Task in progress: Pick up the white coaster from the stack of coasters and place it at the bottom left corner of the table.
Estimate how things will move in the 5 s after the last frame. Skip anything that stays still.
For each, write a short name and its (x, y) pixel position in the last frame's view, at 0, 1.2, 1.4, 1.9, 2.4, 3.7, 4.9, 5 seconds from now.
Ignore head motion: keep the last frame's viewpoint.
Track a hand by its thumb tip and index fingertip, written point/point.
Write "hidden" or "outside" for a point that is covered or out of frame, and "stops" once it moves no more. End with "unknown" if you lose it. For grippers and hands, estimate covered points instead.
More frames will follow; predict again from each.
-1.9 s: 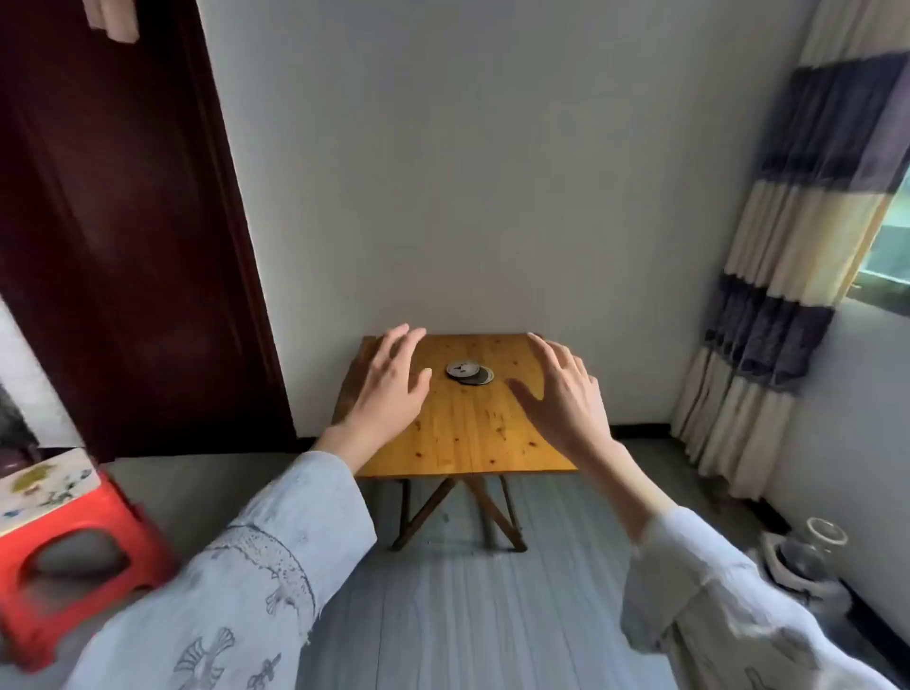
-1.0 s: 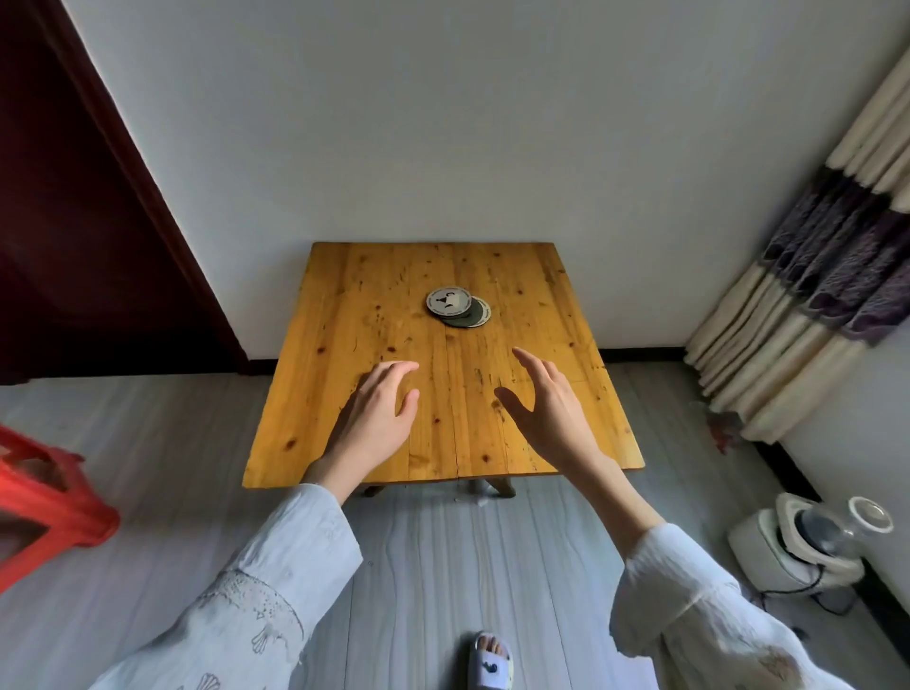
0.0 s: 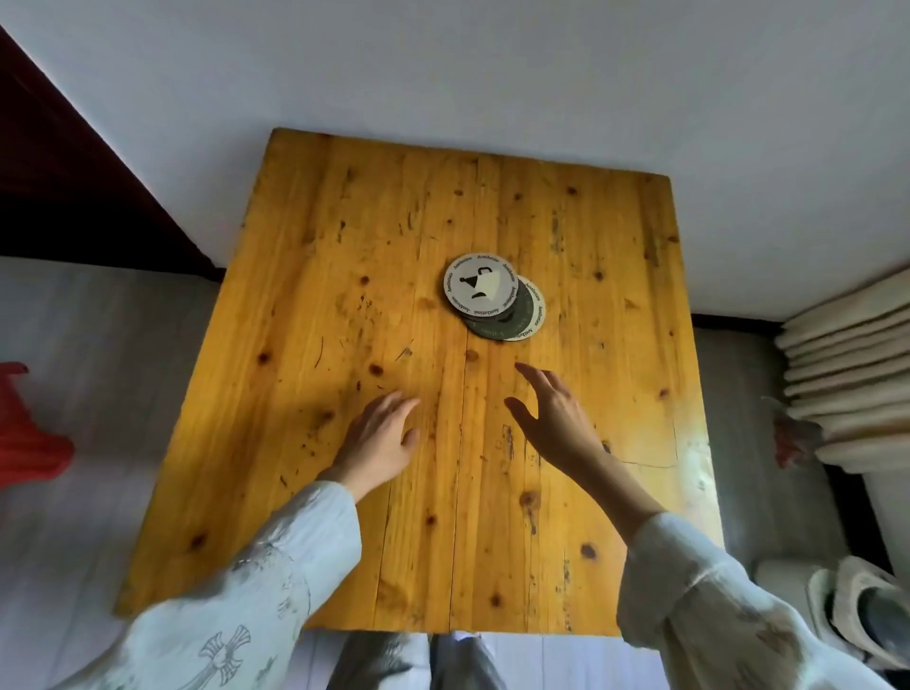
white coaster with teapot print: (481, 285) (481, 285) (476, 288) (470, 349) (489, 527) (449, 559) (447, 573) (446, 571)
left hand: (416, 424)/(418, 390) (418, 425)/(406, 345) (417, 423)/(408, 347) (409, 388)/(407, 356) (439, 543)/(431, 508) (406, 569)/(411, 530) (415, 586)/(417, 546) (418, 587)/(422, 557)
right hand: (506, 398)/(519, 358) (475, 297)/(501, 249) (511, 273)/(509, 264) (512, 337)/(497, 332) (543, 525)/(526, 513) (504, 564)/(491, 549) (515, 597)/(514, 597) (529, 598)/(523, 604)

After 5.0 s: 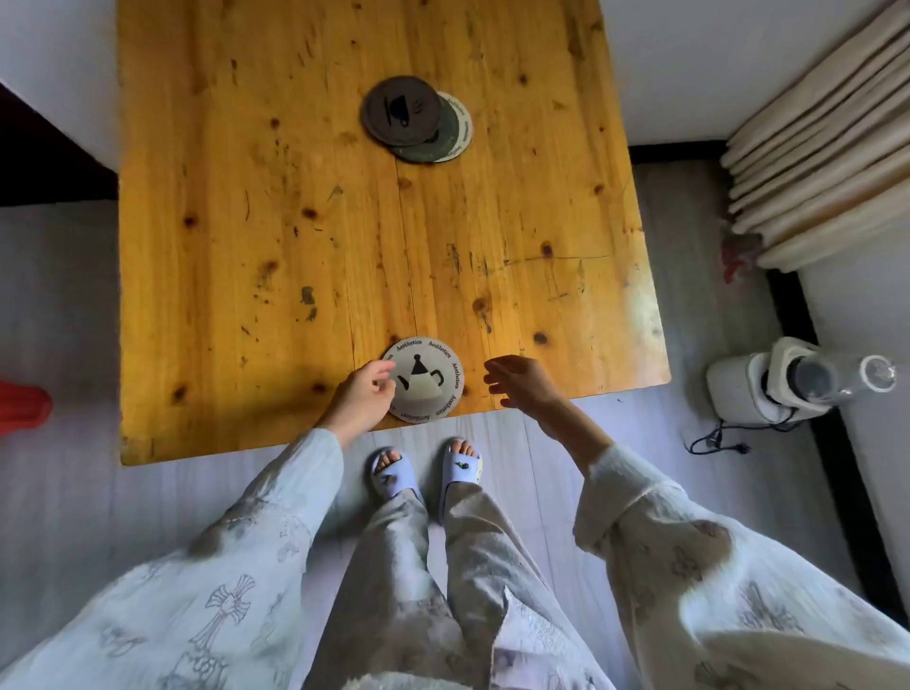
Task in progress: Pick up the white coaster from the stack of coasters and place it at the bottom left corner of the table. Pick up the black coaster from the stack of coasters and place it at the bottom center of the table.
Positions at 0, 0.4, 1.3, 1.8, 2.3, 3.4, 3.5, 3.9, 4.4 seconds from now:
dark brown coaster with steaming cup print: (401, 111) (401, 111) (401, 111) (401, 111) (401, 111) (408, 105) (406, 108) (408, 106) (536, 117)
left hand: (392, 379)/(394, 361) (490, 350)/(496, 333) (825, 258)/(815, 249) (787, 156)/(771, 152) (719, 104)/(713, 99) (506, 181)/(446, 171) (505, 184)/(445, 174) (503, 191)/(442, 181) (518, 166)/(484, 175)
right hand: (492, 366)/(490, 379) (628, 365)/(604, 365) outside (891, 97)/(859, 110) (765, 19)/(740, 39) (439, 70)/(447, 87) (427, 71)/(432, 81) (434, 75)/(427, 76) (551, 84)/(543, 82)

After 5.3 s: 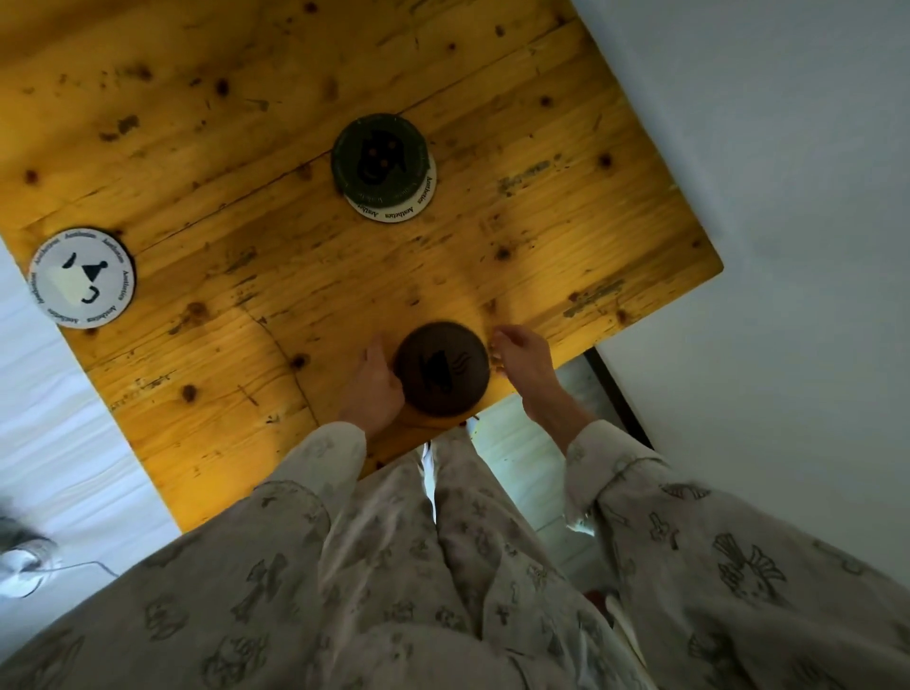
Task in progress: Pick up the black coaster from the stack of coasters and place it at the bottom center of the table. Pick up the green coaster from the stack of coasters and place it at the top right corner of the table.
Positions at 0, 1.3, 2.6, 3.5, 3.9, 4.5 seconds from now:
green coaster with dotted teapot print: (380, 159) (380, 159) (380, 159) (374, 160) (433, 134) (531, 78)
left hand: (395, 368)/(380, 328) (407, 395)/(394, 351) (352, 285)/(330, 223) (356, 283)/(319, 188) (367, 194)/(347, 144) (487, 74)/(486, 58)
right hand: (495, 337)/(490, 330) (491, 353)/(469, 349) (456, 241)/(450, 237) (415, 136)/(417, 125) (475, 129)/(466, 123) (572, 75)/(562, 63)

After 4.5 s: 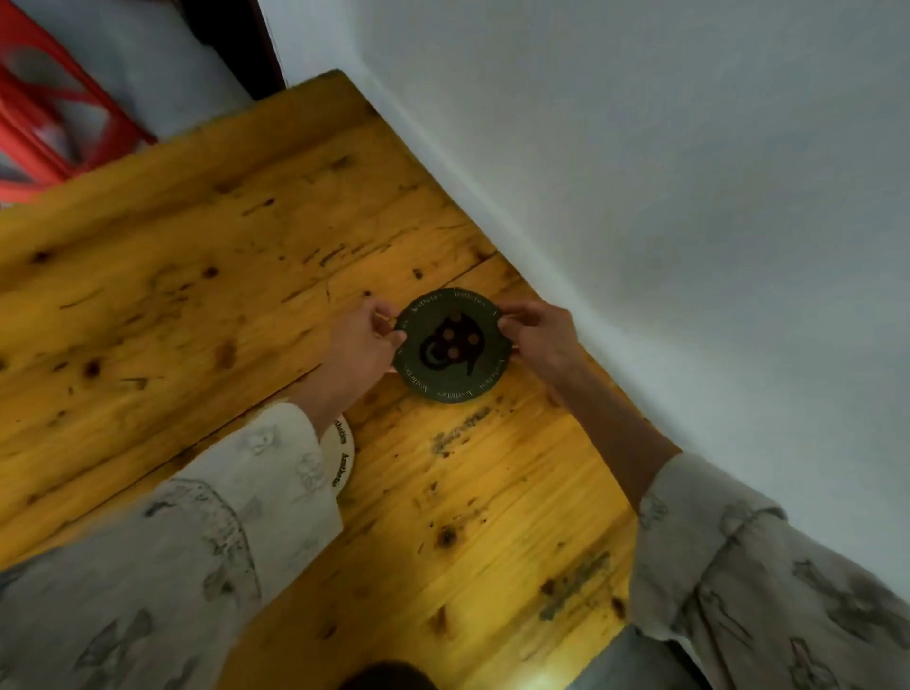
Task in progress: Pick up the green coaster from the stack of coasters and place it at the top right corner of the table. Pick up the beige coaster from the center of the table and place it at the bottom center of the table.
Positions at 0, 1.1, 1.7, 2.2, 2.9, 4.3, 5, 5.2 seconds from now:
green coaster with dotted teapot print: (451, 344) (460, 282) (464, 275) stops
left hand: (404, 330)/(402, 311) (453, 322)/(438, 271) (457, 313)/(443, 262) (452, 323)/(440, 267) (246, 592)/(249, 530) outside outside outside
right hand: (501, 320)/(488, 307) (484, 317)/(497, 278) (488, 309)/(499, 270) (488, 322)/(506, 275) (321, 595)/(331, 531) outside outside outside

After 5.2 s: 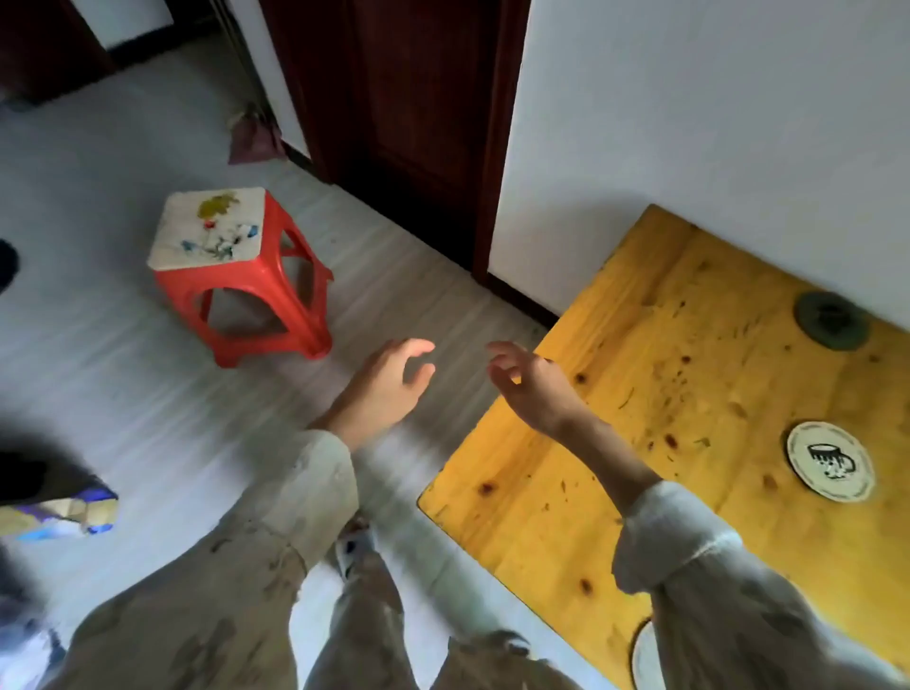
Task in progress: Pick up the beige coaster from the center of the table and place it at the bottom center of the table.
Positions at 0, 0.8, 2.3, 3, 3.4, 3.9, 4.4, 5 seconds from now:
beige coaster with mug print: (830, 461) (830, 461) (816, 463) (807, 470) (799, 400) (655, 303) (604, 309) (602, 314)
left hand: (426, 365)/(429, 344) (520, 210)/(534, 209) (680, 376)/(756, 377) (681, 379)/(753, 378) (716, 364)/(747, 359) (660, 281)/(682, 290) (618, 287)/(631, 301) (610, 288)/(627, 304)
right hand: (488, 364)/(485, 346) (558, 250)/(570, 250) (794, 454)/(841, 483) (848, 494)/(869, 495) (824, 420)/(829, 421) (644, 333)/(650, 326) (595, 330)/(590, 332) (596, 336)/(590, 345)

